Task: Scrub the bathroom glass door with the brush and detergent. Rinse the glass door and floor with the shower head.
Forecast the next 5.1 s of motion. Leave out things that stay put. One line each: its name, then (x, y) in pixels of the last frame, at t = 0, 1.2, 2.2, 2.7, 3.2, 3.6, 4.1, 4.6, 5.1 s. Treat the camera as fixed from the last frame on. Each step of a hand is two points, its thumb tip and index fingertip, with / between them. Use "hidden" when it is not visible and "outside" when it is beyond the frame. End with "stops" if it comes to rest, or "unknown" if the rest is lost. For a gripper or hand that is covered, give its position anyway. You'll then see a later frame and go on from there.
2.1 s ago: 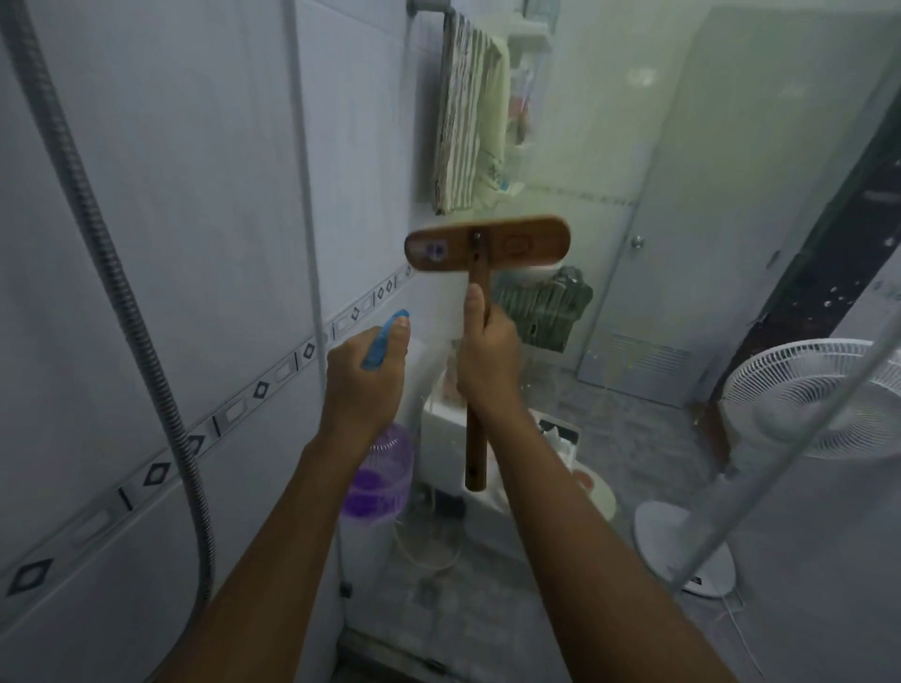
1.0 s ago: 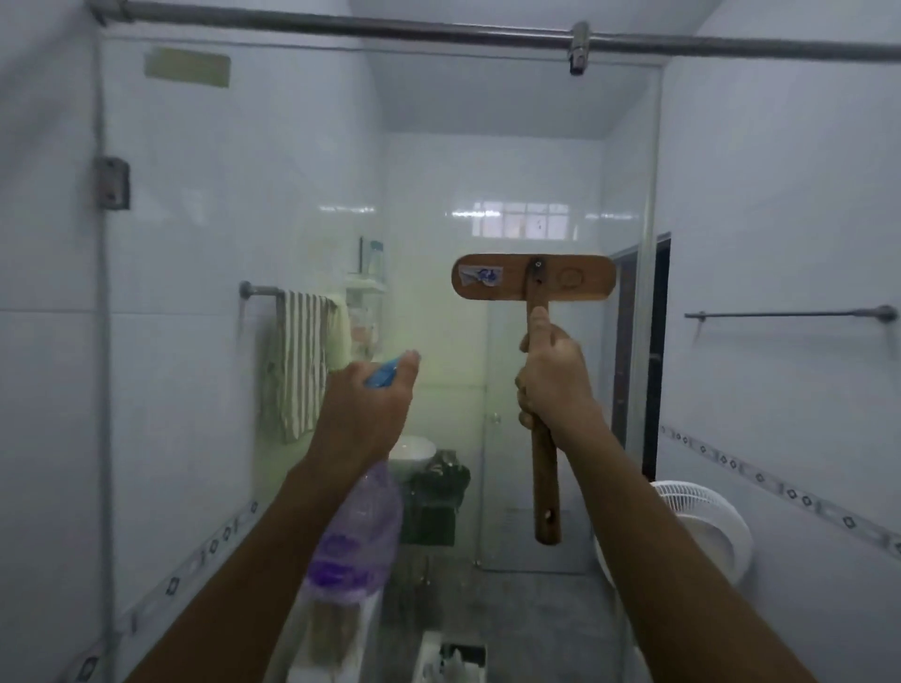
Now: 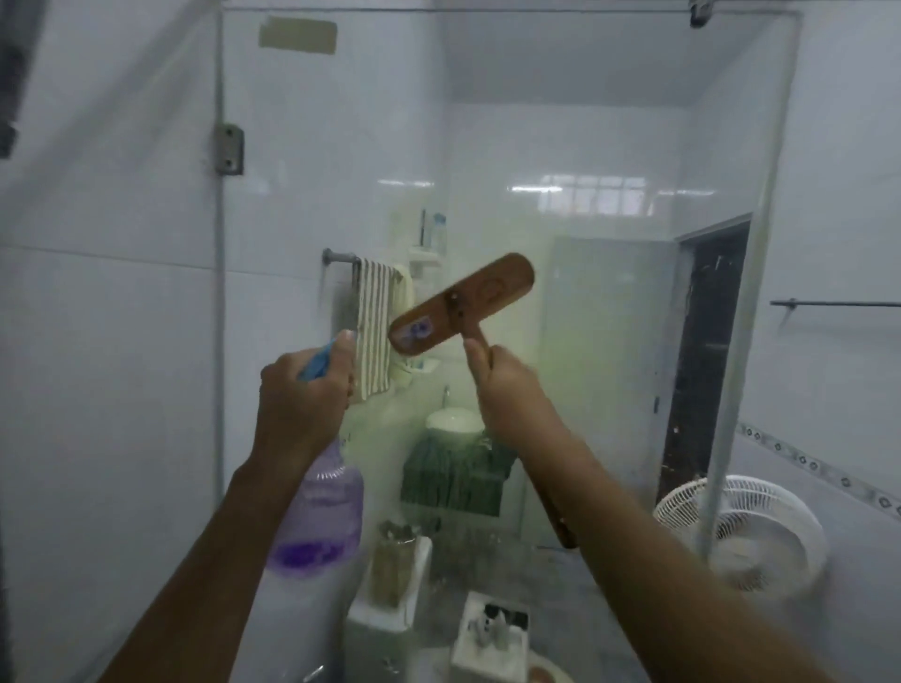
wooden scrub brush: (476, 342) outside outside outside stops
purple spray bottle with blue trigger: (318, 496) outside outside outside stops
chrome handheld shower head: hidden hidden hidden hidden hidden outside outside (230, 158) outside
left hand: (345, 332)/(349, 381) outside outside outside outside (17, 341)/outside outside (24, 431)/(40, 527) outside
right hand: (470, 339)/(470, 370) outside outside outside outside (88, 114)/(102, 114) outside/(36, 23) (189, 152)/(118, 169) outside

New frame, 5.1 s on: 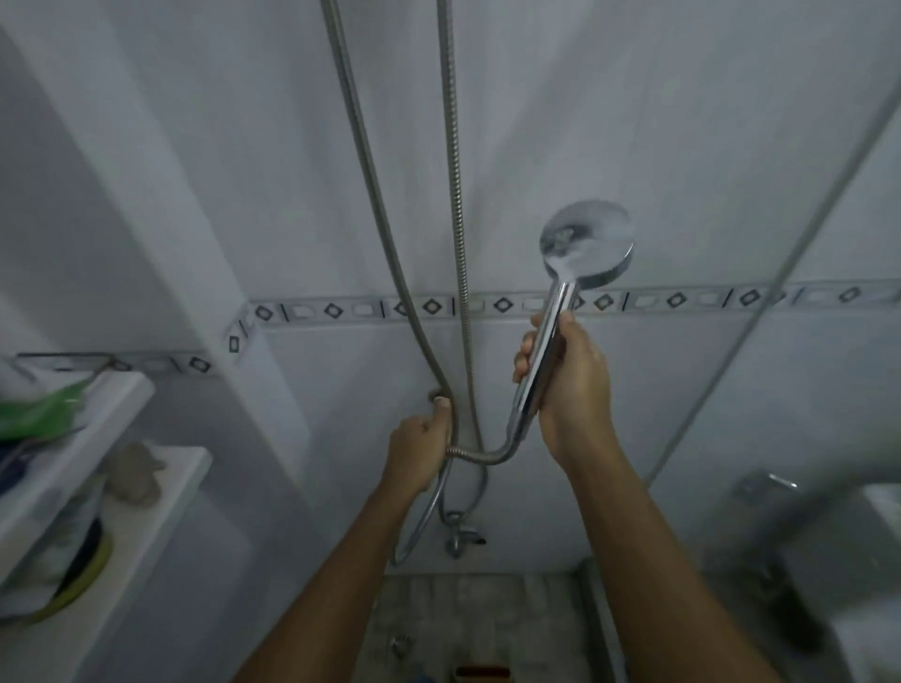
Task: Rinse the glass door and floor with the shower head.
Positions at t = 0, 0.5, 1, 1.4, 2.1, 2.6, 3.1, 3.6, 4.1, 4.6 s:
chrome handheld shower head: (567, 282) (543, 373) (589, 372) outside hidden hidden hidden hidden hidden hidden
flexible metal shower hose: (448, 458) (474, 518) (499, 502) (671, 461) outside outside outside outside outside outside
chrome faucet lever: (439, 408) (435, 421) (434, 424) (444, 457) stops
left hand: (445, 396)/(443, 445) (444, 423)/(451, 462) (453, 417)/(473, 459) (748, 404)/(741, 497) unknown
right hand: (559, 317)/(529, 326) (553, 390)/(519, 406) (602, 384)/(558, 402) outside unknown

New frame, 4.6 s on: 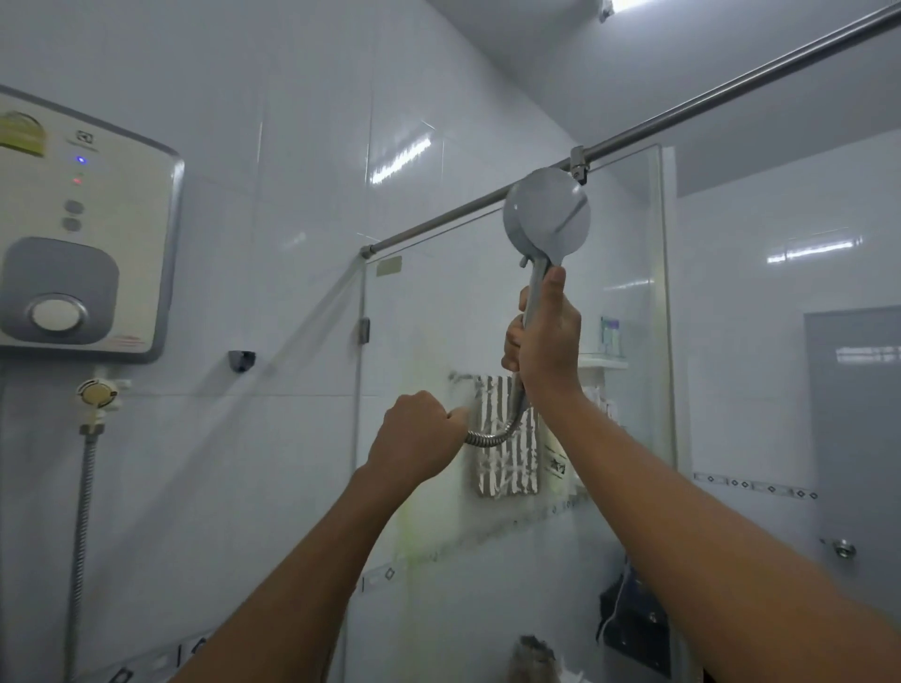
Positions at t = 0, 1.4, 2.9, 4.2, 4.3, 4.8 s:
chrome handheld shower head: (543, 253) (626, 391) (648, 575) (655, 389) (654, 347) (633, 220)
flexible metal shower hose: (469, 438) (577, 610) outside (561, 634) (566, 586) (528, 421)
left hand: (451, 416)/(429, 428) (558, 558)/(535, 586) outside (542, 570)/(519, 616) (544, 527)/(522, 565) (512, 389)/(497, 417)
right hand: (558, 267)/(526, 306) (647, 401)/(615, 452) (662, 590)/(641, 656) (670, 399)/(639, 464) (671, 359)/(639, 421) (639, 233)/(602, 286)

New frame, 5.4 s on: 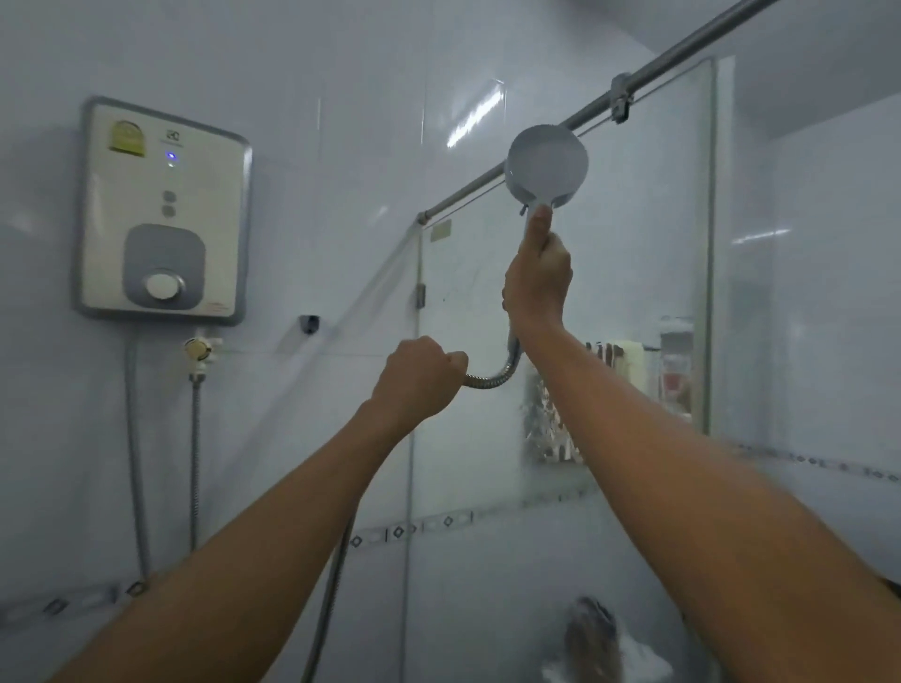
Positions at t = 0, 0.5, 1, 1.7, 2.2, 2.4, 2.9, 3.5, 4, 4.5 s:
chrome handheld shower head: (542, 197) (527, 488) outside outside hidden hidden outside outside outside outside
flexible metal shower hose: (467, 380) (431, 677) outside hidden hidden hidden hidden hidden hidden outside
left hand: (446, 359)/(430, 377) (440, 629)/(392, 665) outside unknown
right hand: (546, 203)/(510, 248) (528, 498)/(496, 514) outside unknown

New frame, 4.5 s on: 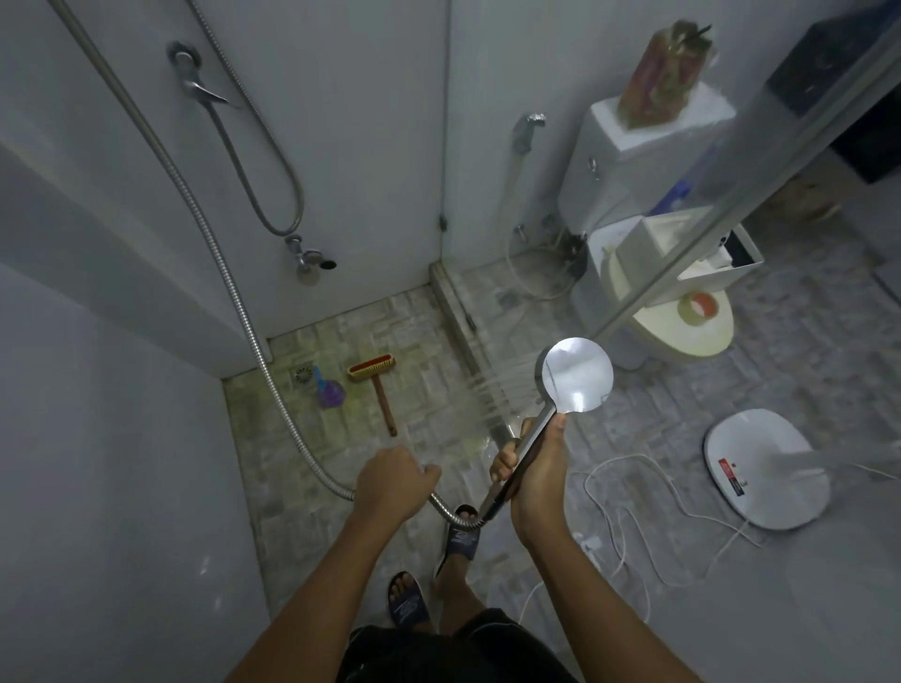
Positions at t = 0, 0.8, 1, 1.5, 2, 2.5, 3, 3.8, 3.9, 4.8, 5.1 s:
chrome handheld shower head: (563, 400) (545, 289) (512, 295) (467, 302) (395, 314) (279, 335) (170, 387) (144, 399) (135, 402) (136, 327) (163, 314)
flexible metal shower hose: (313, 462) (323, 394) (293, 410) (239, 457) (179, 499) (70, 544) outside outside outside outside outside
left hand: (432, 465)/(412, 491) (430, 383)/(414, 409) (401, 393)/(384, 418) (350, 420)/(340, 457) (293, 457)/(282, 498) (177, 511)/(170, 558) (92, 576)/(83, 635) (85, 588)/(63, 641) (92, 587)/(67, 640) outside/(10, 577) (29, 515)/(18, 561)
right hand: (558, 410)/(523, 442) (549, 299)/(515, 329) (514, 301)/(482, 337) (465, 310)/(435, 347) (396, 325)/(372, 371) (282, 346)/(256, 399) (172, 403)/(167, 460) (149, 410)/(135, 467) (140, 409)/(137, 466) (133, 341)/(116, 393) (164, 327)/(132, 376)

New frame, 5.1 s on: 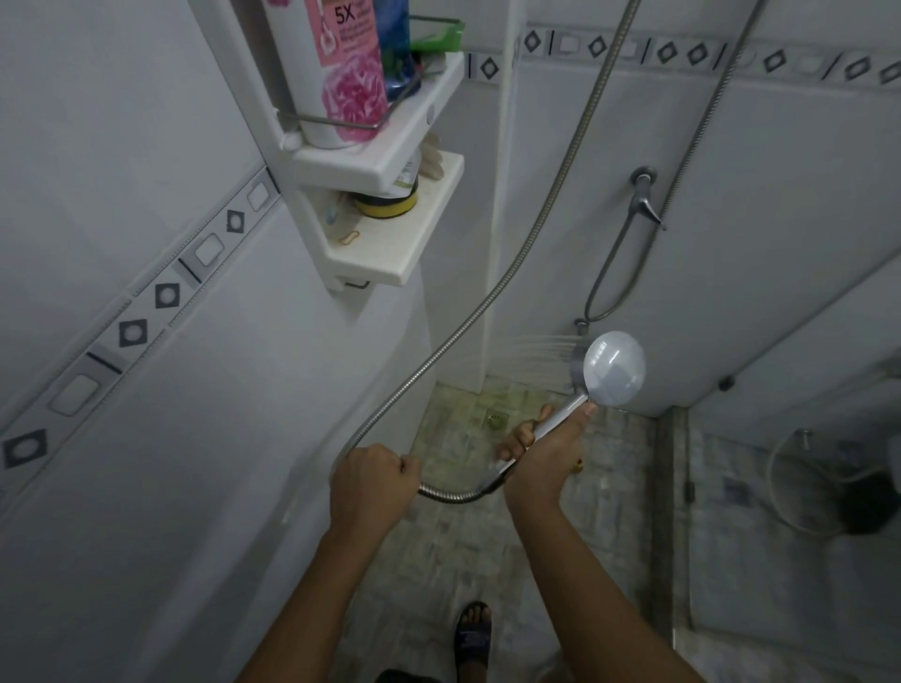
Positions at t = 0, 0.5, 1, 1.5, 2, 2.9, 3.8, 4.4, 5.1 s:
chrome handheld shower head: (594, 391) (624, 396) (685, 431) (710, 475) (750, 504) (820, 541) (803, 529) (817, 496) (715, 419)
flexible metal shower hose: (359, 430) (380, 424) (416, 430) (436, 439) (453, 443) (499, 433) (489, 432) (493, 419) (437, 411)
left hand: (399, 457)/(385, 490) (427, 456)/(408, 485) (471, 462)/(451, 489) (493, 480)/(469, 509) (513, 497)/(493, 522) (560, 500)/(537, 519) (548, 492)/(524, 511) (552, 479)/(529, 504) (492, 449)/(472, 479)
right hand: (587, 400)/(537, 419) (617, 407)/(566, 419) (674, 443)/(612, 449) (700, 484)/(635, 486) (737, 511)/(668, 517) (807, 549)/(728, 538) (788, 539)/(710, 527) (795, 504)/(721, 494) (706, 433)/(640, 441)

